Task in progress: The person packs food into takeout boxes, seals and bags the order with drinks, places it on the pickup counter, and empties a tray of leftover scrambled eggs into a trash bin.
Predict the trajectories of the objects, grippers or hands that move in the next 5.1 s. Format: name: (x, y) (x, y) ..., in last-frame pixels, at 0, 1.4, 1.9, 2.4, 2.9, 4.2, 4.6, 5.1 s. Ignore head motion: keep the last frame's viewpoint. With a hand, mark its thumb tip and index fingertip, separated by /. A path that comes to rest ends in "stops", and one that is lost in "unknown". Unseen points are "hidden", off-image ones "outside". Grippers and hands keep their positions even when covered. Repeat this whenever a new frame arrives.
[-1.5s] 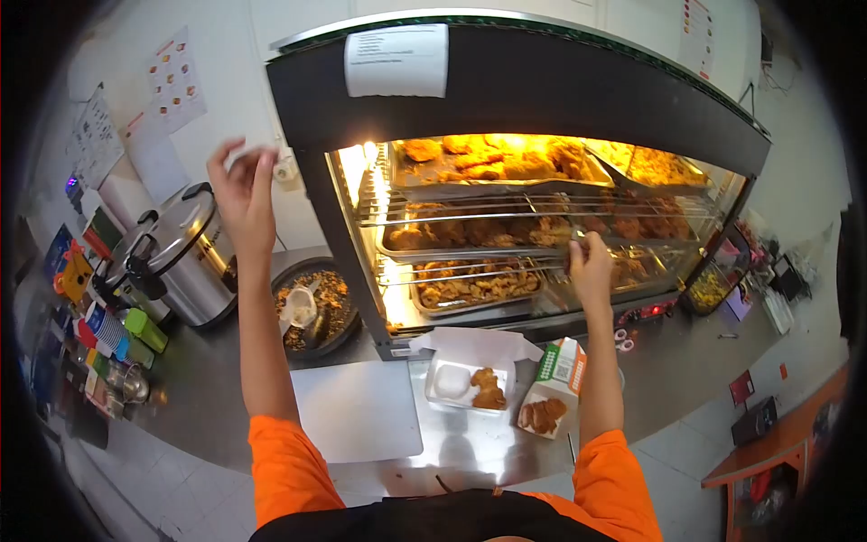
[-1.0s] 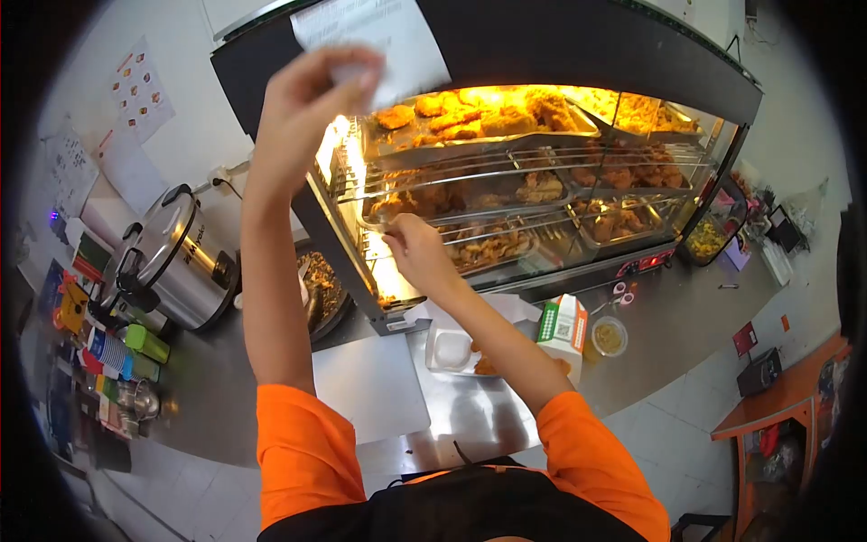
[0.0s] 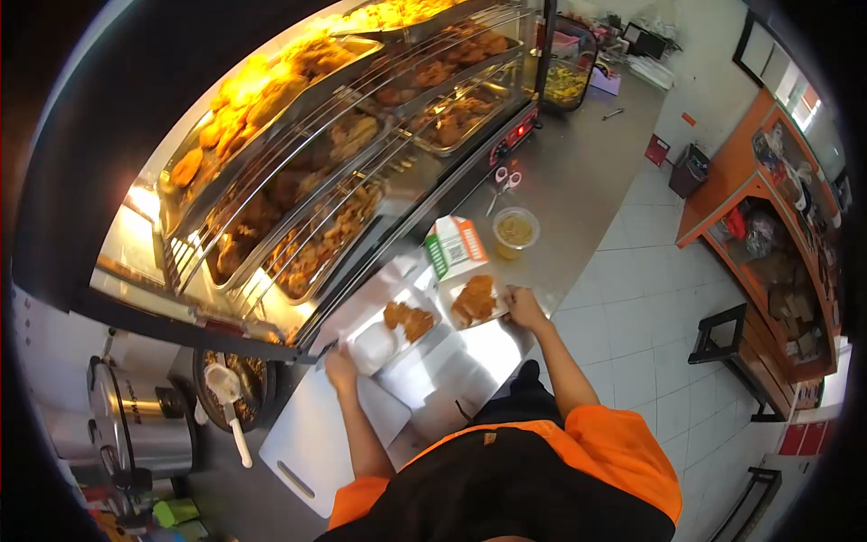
white paper order receipt: (322, 352) (551, 148) (615, 72) (616, 47) (607, 55) (627, 50) (618, 109) (572, 150)
orange Mang Katsu meal box: (389, 329) (608, 121) (603, 114) stops
small white, green and orange chicken box: (466, 278) (619, 111) (615, 105) stops
black serving scoop: hidden (557, 43) (561, 38) (528, 44) (521, 63) (563, 44) (624, 99) (590, 120)
left hand: (344, 343)/(340, 352) (575, 135)/(567, 148) (630, 63)/(616, 57) (630, 42)/(616, 32) (619, 47)/(605, 41) (645, 47)/(629, 34) (628, 94)/(622, 94) (584, 131)/(573, 135)
right hand: (504, 295)/(504, 301) (634, 124)/(634, 133) (565, 49)/(563, 46) (531, 49)/(523, 43) (522, 66)/(519, 66) (568, 39)/(566, 44) (627, 88)/(630, 94) (606, 114)/(599, 114)

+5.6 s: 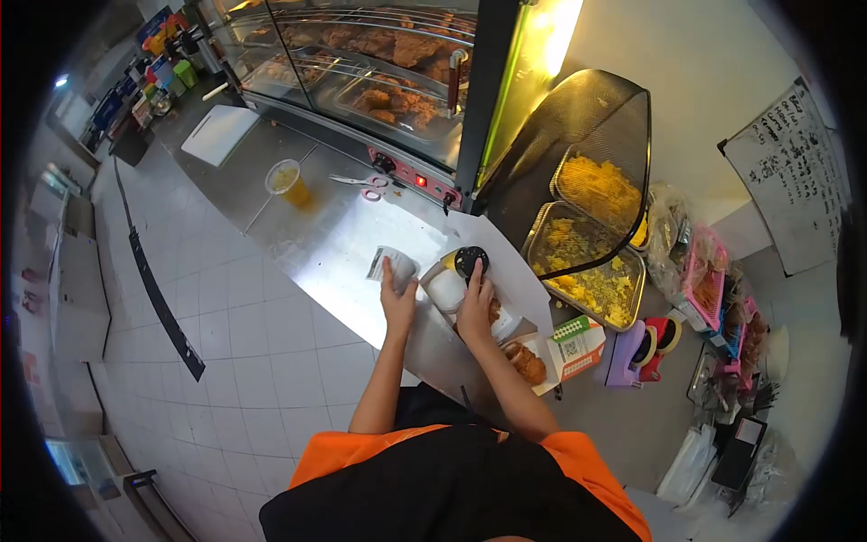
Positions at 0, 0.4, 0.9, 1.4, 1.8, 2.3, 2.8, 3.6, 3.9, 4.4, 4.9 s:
white paper order receipt: (393, 266) (405, 237) (496, 267) (451, 284) (357, 250) (271, 172) (307, 174) (649, 392) (632, 376) (707, 376) (748, 397)
orange Mang Katsu meal box: (467, 291) (467, 291) (467, 291) (467, 291) (467, 291) (473, 302) (460, 285) (657, 447) (671, 408) (682, 383) (682, 383)
plastic cup of yellow drink: (290, 184) (290, 184) (290, 184) (290, 184) (290, 184) (290, 184) (330, 212) (634, 427) (623, 406) (621, 397) (619, 388)
black serving scoop: (471, 264) (589, 316) (635, 229) stops
small green condiment packet: hidden hidden (680, 238) (692, 260) (516, 287) (510, 333) hidden hidden (702, 374) stops
left hand: (415, 280)/(386, 256) (418, 249)/(397, 224) (522, 283)/(481, 250) (484, 308)/(430, 271) (399, 281)/(334, 240) (310, 171)/(278, 152) (336, 200)/(323, 173) (632, 440)/(662, 410) (628, 414)/(650, 387) (714, 399)/(717, 362) (750, 419)/(761, 380)
right hand: (468, 293)/(481, 261) (621, 340)/(606, 324) (679, 258)/(681, 247) (694, 261)/(694, 258) (527, 304)/(530, 280) (491, 331)/(517, 322) (504, 306)/(522, 283) (672, 466)/(677, 460) (684, 422)/(689, 418) (746, 353)/(746, 350) (741, 325)/(743, 321)

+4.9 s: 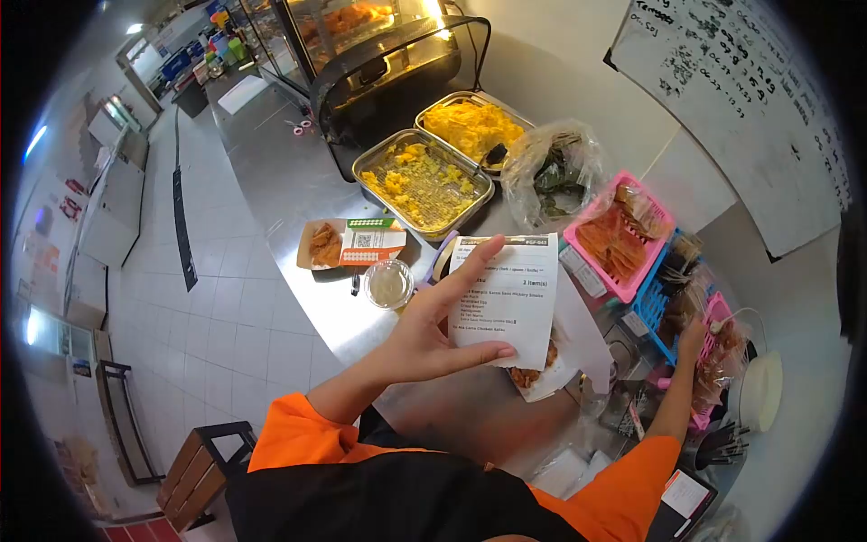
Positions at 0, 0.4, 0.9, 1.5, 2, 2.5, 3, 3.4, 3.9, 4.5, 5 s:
white paper order receipt: (504, 298) (509, 311) (425, 308) (403, 368) (431, 374) (432, 382) stops
clear pouch of brown sauce: (688, 301) (691, 306) (610, 346) (548, 334) stops
ballpoint pen: (355, 285) (355, 285) (355, 285) (355, 285) (353, 319) (351, 362) (386, 374) (382, 372) (378, 384) (374, 390) (417, 401)
left hand: (507, 356)/(494, 236) (499, 370)/(501, 249) (427, 359)/(400, 253) (397, 403)/(394, 338) (364, 288)/(359, 277) (350, 356)/(360, 356) (405, 369)/(406, 373) (399, 370)/(401, 369) (393, 377)/(395, 378) (392, 384)/(394, 385) (449, 355)/(469, 343)
right hand: (687, 318)/(694, 316) (706, 334)/(712, 330) (637, 343)/(638, 331) (521, 343)/(537, 322) (426, 386)/(436, 374) (410, 399)/(439, 375) (409, 398)/(445, 373) (408, 398)/(445, 372) (408, 398)/(444, 371) (408, 401)/(444, 371) (485, 428)/(533, 410)

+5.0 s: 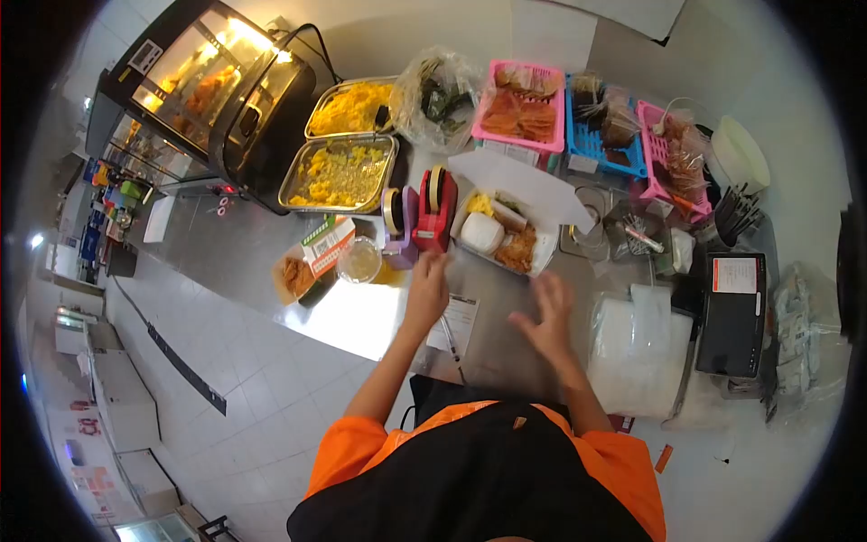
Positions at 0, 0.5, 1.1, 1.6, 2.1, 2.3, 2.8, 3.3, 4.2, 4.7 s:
orange Mang Katsu meal box: (504, 233) (509, 223) (515, 257) (517, 252) (515, 248) (515, 251) (519, 271) stops
left hand: (439, 278)/(446, 256) (493, 159)/(489, 154) (478, 263)/(481, 244) (478, 256)/(475, 228) (472, 272)/(486, 244) (477, 272)/(487, 248) (448, 249)/(434, 241) (438, 262)/(435, 271) (457, 298)/(447, 268) (267, 290)/(266, 285)
right hand: (513, 319)/(539, 276) (558, 202)/(575, 191) (545, 275)/(552, 254) (547, 266)/(565, 236) (541, 288)/(545, 257) (538, 287)/(544, 256) (528, 305)/(526, 282) (531, 311)/(530, 290) (533, 300)/(511, 281) (525, 301)/(510, 282)

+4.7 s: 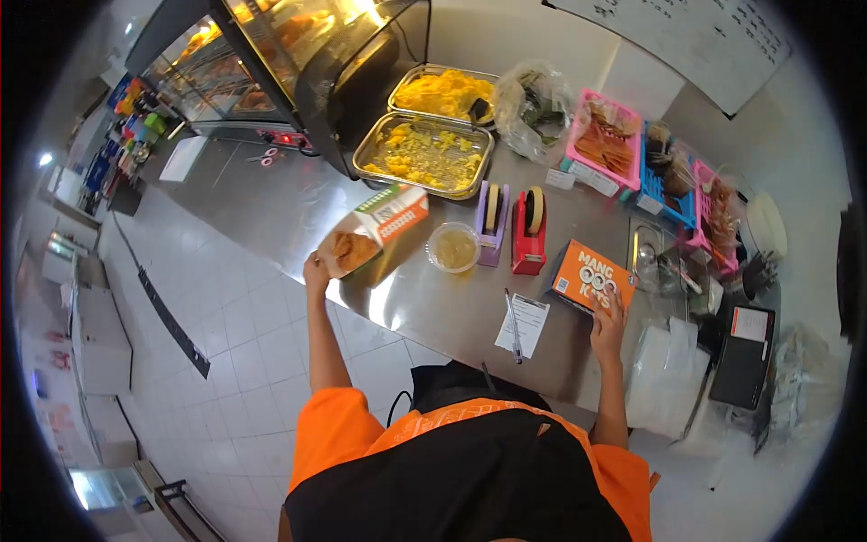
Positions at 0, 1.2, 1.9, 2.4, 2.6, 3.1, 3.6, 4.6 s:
white paper order receipt: (522, 325) (522, 325) (522, 325) (522, 325) (522, 325) (522, 325) (522, 325) (607, 288)
small white, green and orange chicken box: (370, 232) (597, 284) (601, 280) (605, 279) (602, 279) (606, 267) (598, 272) (585, 276)
left hand: (321, 257)/(319, 250) (589, 282)/(600, 265) (625, 325)/(637, 292) (619, 314)/(639, 297) (567, 258)/(560, 246) (528, 266)/(526, 270) (606, 288)/(581, 238) (547, 249)/(536, 251)
right hand: (600, 315)/(591, 296) (638, 304)/(642, 278) (636, 315)/(666, 296) (622, 330)/(667, 294) (616, 320)/(642, 275) (620, 297)/(642, 269) (616, 296)/(635, 273) (614, 300)/(625, 282)

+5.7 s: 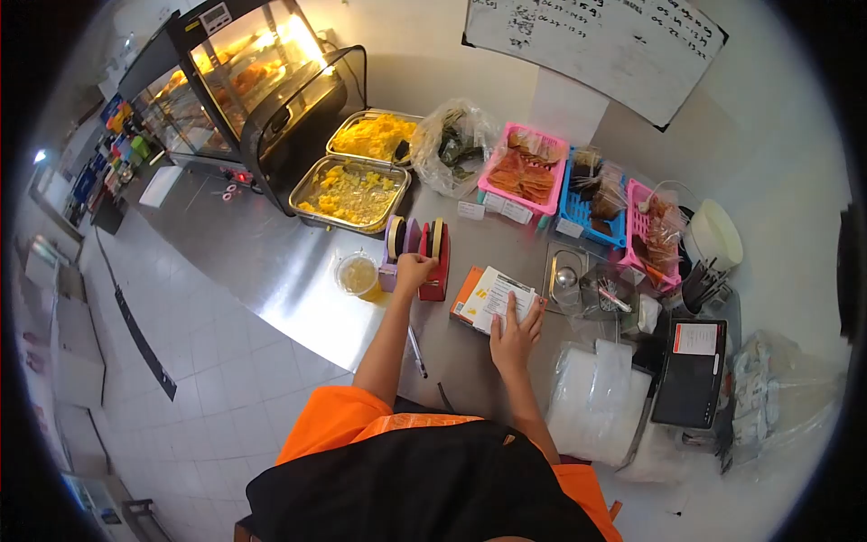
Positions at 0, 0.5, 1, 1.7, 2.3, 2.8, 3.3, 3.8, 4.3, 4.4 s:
clear plastic bag: hidden hidden hidden hidden hidden (603, 388) (614, 379) (617, 374) (666, 407) (686, 402)
left hand: (437, 260)/(431, 268) (433, 293)/(428, 295) (433, 290)/(427, 296) (452, 294)/(449, 284) (472, 283)/(469, 286) (510, 312)/(514, 299) (608, 393)/(610, 387) (618, 394)/(618, 382) (607, 399)/(616, 382) (621, 411)/(634, 385)

